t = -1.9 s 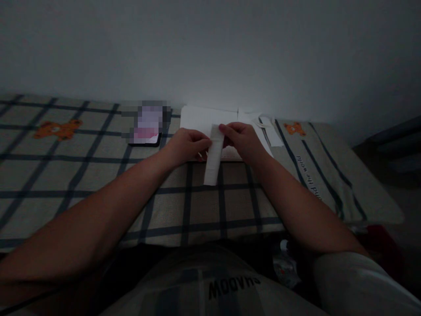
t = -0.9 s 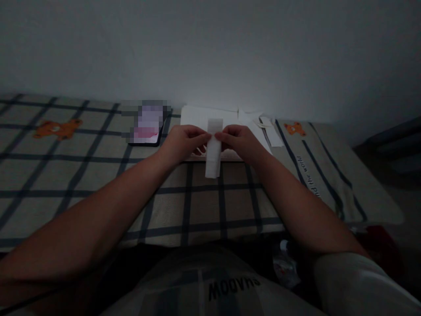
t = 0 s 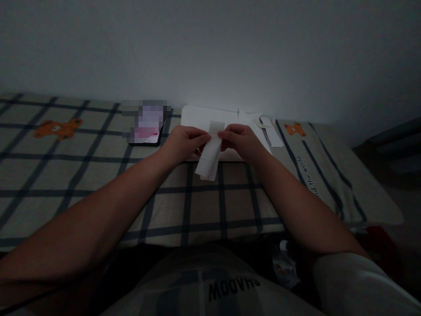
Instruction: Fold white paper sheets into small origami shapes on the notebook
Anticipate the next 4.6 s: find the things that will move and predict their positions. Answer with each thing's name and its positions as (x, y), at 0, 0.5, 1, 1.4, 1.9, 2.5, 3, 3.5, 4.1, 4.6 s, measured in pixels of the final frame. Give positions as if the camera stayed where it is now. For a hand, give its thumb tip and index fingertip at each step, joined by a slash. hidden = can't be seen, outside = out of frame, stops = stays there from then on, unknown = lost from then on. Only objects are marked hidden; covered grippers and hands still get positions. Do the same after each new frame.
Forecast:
folded white paper sheet: (212, 152) (212, 151) (212, 153) (213, 146) (214, 138) (214, 135) (213, 129) (213, 129) (215, 125) (214, 123)
right hand: (215, 132)/(223, 139) (217, 130)/(218, 136) (219, 125)/(222, 134) (214, 133)/(217, 139) (218, 127)/(217, 133) (215, 131)/(218, 137) (216, 130)/(216, 134) (215, 132)/(215, 136) (215, 131)/(215, 137) (214, 132)/(216, 139)

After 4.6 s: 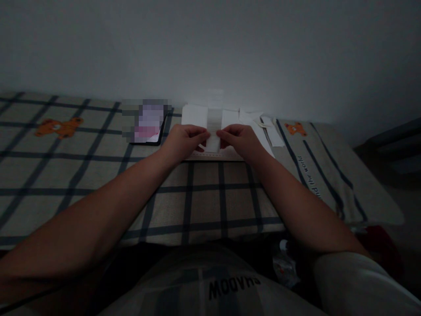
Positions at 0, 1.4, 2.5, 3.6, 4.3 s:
folded white paper sheet: (214, 122) (217, 109) (216, 131) (213, 145) (213, 154)

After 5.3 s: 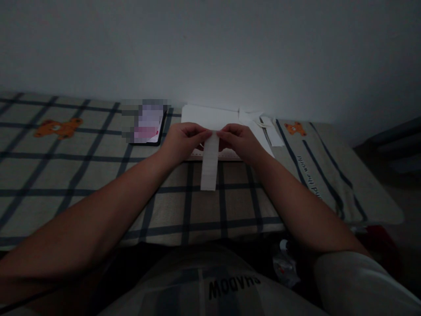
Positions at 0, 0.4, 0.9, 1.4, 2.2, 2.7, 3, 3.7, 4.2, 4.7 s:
folded white paper sheet: (210, 160) (207, 154) (215, 145) (214, 139) (215, 130) (216, 120) (215, 118) (207, 107) (214, 120) (212, 127)
left hand: (213, 133)/(210, 137) (207, 126)/(206, 130) (211, 135)/(210, 136) (212, 134)/(210, 138) (211, 133)/(210, 137) (212, 134)/(209, 138) (210, 133)/(208, 138) (207, 129)/(203, 134) (212, 139)/(208, 143) (211, 138)/(208, 143)
right hand: (215, 132)/(221, 139) (215, 133)/(212, 142) (216, 132)/(217, 134) (215, 132)/(219, 133) (213, 135)/(218, 137) (214, 135)/(218, 138) (212, 138)/(216, 140) (212, 144)/(215, 139) (215, 137)/(217, 136) (213, 139)/(216, 140)

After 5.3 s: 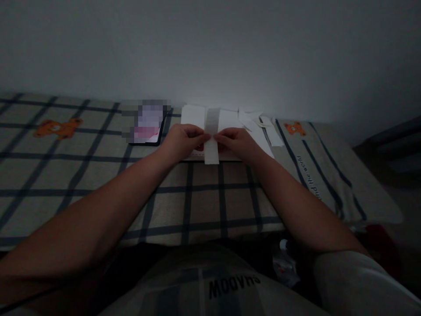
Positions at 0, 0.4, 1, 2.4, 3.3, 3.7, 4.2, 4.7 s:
folded white paper sheet: (211, 136) (211, 142) (212, 148) (208, 137) (201, 121) (198, 119) (212, 137) (215, 135)
left hand: (210, 138)/(207, 141) (211, 138)/(208, 141) (211, 138)/(209, 138) (204, 128)/(199, 130) (199, 122)/(194, 126) (197, 119)/(190, 125) (213, 136)/(205, 138) (216, 134)/(214, 133)
right hand: (211, 137)/(213, 142) (210, 140)/(215, 142) (210, 138)/(216, 141) (210, 143)/(212, 143) (211, 146)/(213, 144) (213, 149)/(214, 145) (215, 132)/(217, 132) (217, 129)/(215, 130)

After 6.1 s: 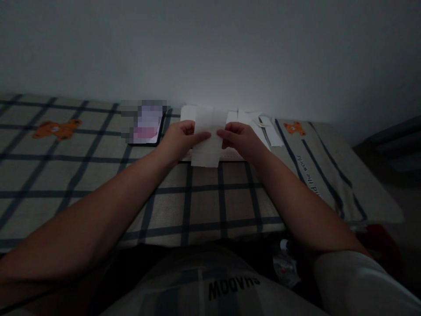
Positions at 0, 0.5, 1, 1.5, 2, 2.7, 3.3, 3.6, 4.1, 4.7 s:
folded white paper sheet: (209, 136) (209, 131) (200, 128) (204, 126) (196, 122) (200, 129) (203, 125) (202, 124) (205, 127) (202, 126)
left hand: (211, 135)/(207, 133) (206, 128)/(196, 135) (205, 126)/(201, 129) (199, 123)/(199, 120) (204, 123)/(203, 123) (205, 128)/(203, 128) (209, 128)/(206, 129) (208, 128)/(206, 128) (208, 131)/(206, 131) (211, 132)/(206, 130)
right hand: (215, 131)/(222, 137) (217, 129)/(219, 120) (206, 147)/(206, 123) (221, 126)/(217, 125) (210, 141)/(207, 131) (214, 134)/(212, 136) (215, 131)/(215, 134) (215, 128)/(216, 132) (216, 129)/(219, 133) (214, 131)/(216, 133)

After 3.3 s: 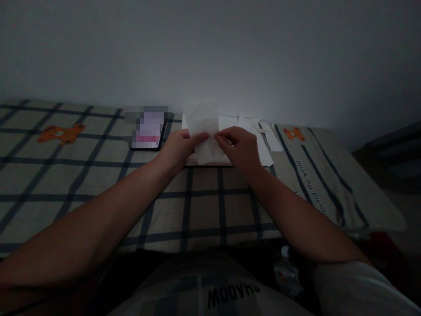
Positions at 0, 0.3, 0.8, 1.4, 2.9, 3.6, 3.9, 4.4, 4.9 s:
folded white paper sheet: (204, 131) (203, 130) (206, 132) (203, 132) (207, 134) (209, 137) (202, 131) (198, 124) (198, 124)
left hand: (210, 134)/(207, 135) (209, 134)/(206, 134) (209, 136)/(206, 136) (212, 138)/(207, 135) (207, 138)/(202, 143) (208, 141)/(203, 147) (206, 135)/(201, 138) (206, 132)/(204, 131) (207, 132)/(204, 131)
right hand: (216, 137)/(215, 140) (215, 134)/(217, 137) (217, 135)/(220, 139) (214, 137)/(216, 139) (213, 141)/(214, 141) (213, 148)/(215, 152) (211, 139)/(209, 141) (212, 144)/(207, 136) (213, 140)/(210, 141)

